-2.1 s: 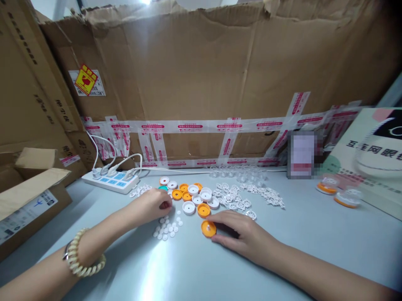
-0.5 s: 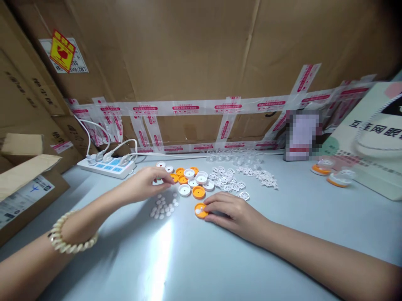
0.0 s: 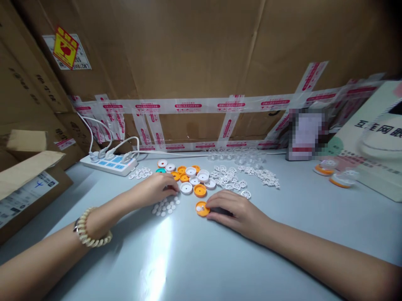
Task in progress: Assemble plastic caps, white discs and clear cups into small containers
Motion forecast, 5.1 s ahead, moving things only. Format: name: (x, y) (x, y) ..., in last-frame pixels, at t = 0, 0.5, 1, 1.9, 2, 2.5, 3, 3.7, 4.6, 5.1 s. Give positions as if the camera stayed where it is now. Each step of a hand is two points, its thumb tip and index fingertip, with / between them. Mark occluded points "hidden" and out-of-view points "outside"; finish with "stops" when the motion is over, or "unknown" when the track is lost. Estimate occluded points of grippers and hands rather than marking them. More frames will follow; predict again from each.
left hand: (175, 192)/(179, 194) (171, 190)/(176, 191) (202, 213)/(206, 216) (194, 235)/(208, 221) (194, 236)/(208, 222) (195, 239)/(206, 221) (194, 238)/(206, 221) (196, 221)/(200, 209) (201, 217)/(202, 208) (202, 217)/(202, 207)
right hand: (209, 216)/(205, 212) (214, 208)/(210, 202) (216, 216)/(209, 212) (216, 208)/(212, 210) (215, 209)/(211, 211) (212, 209)/(211, 212) (213, 210)/(212, 213) (210, 209)/(204, 204) (208, 217)/(201, 209) (208, 211)/(204, 209)

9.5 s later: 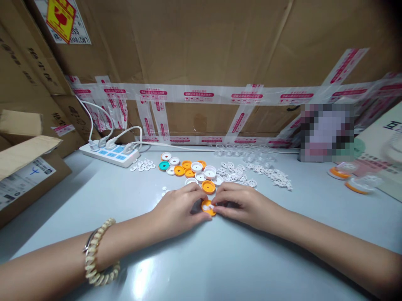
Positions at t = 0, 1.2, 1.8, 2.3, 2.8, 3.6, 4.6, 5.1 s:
white plastic cap: (210, 172) (210, 172) (210, 172) (210, 172) (210, 172) (209, 173) (212, 198) (206, 198)
left hand: (208, 216)/(209, 205) (209, 215)/(208, 204) (209, 215)/(208, 203) (209, 215)/(208, 205) (207, 216)/(210, 204) (207, 219)/(208, 207) (208, 199)/(206, 200) (205, 199)/(201, 196)
right hand: (215, 208)/(212, 210) (218, 210)/(214, 214) (219, 212)/(213, 213) (220, 212)/(213, 216) (230, 186)/(224, 189) (209, 180)/(207, 171) (215, 192)/(210, 188) (213, 206)/(218, 189)

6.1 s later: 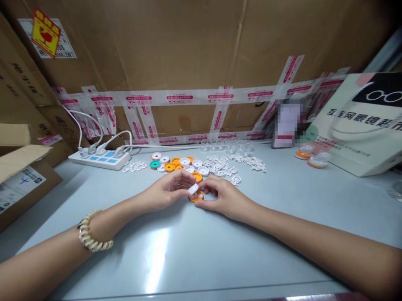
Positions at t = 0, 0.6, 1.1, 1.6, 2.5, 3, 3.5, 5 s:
orange plastic cap: (197, 196) (195, 198) hidden hidden (195, 194) (198, 180) (197, 181) (193, 198)
left hand: (195, 193)/(197, 183) (193, 199)/(202, 191) (192, 199)/(207, 199) (192, 198)/(208, 201) (194, 198)/(199, 196) (190, 189)/(199, 186) (192, 192)/(190, 168) (198, 210)/(201, 187)
right hand: (197, 203)/(195, 194) (195, 204)/(195, 195) (200, 203)/(198, 199) (199, 202)/(197, 198) (201, 192)/(196, 184) (199, 182)/(191, 185) (199, 183)/(192, 187) (239, 156)/(242, 156)

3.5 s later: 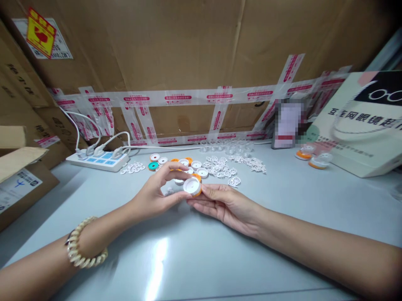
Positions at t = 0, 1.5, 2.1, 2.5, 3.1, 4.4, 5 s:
orange plastic cap: (195, 184) (192, 201) stops
white plastic cap: (192, 186) (192, 197) stops
white plastic basket holder: hidden hidden (238, 159) (232, 153) (187, 178) (192, 143) (189, 135)
white perforated basket lid: hidden hidden hidden hidden hidden (225, 158) (190, 119)
left hand: (190, 195)/(188, 170) (196, 213)/(200, 189) (192, 206)/(197, 190) (196, 206)/(197, 186) (191, 186)/(193, 177) (195, 153)/(195, 147) (183, 148)/(197, 133)
right hand: (197, 186)/(190, 190) (238, 157)/(242, 157) (237, 162)/(235, 164) (232, 153)/(233, 156) (191, 191)/(196, 187) (222, 159)/(224, 160) (188, 130)/(204, 132)

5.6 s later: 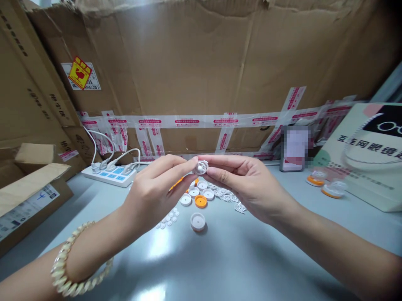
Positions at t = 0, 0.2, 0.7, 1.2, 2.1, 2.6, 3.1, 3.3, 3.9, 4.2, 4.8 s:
white plastic basket holder: (200, 168) (200, 168) (200, 170) (201, 178) (207, 189) (211, 185) (220, 181) (224, 182) (211, 200) (210, 198) (208, 204)
white perforated basket lid: (203, 167) (202, 168) (200, 171) (202, 177) (203, 248) (203, 248) (203, 248) (203, 248) (204, 230) (204, 221) (205, 204)
left hand: (192, 176)/(204, 166) (193, 176)/(204, 167) (194, 177)/(204, 170) (199, 183)/(203, 178) (204, 195)/(207, 192) (205, 193)/(211, 188) (210, 200)/(210, 193) (204, 235)/(205, 229) (202, 251)/(203, 253) (196, 238)/(203, 245) (204, 204)/(218, 205)
right hand: (206, 170)/(196, 156) (206, 171)/(197, 155) (203, 172)/(196, 163) (205, 178)/(204, 173) (207, 192)/(202, 189) (207, 188)/(205, 188) (222, 183)/(216, 176) (224, 184)/(220, 175) (213, 198)/(203, 190) (211, 200)/(207, 193) (209, 205)/(204, 199)

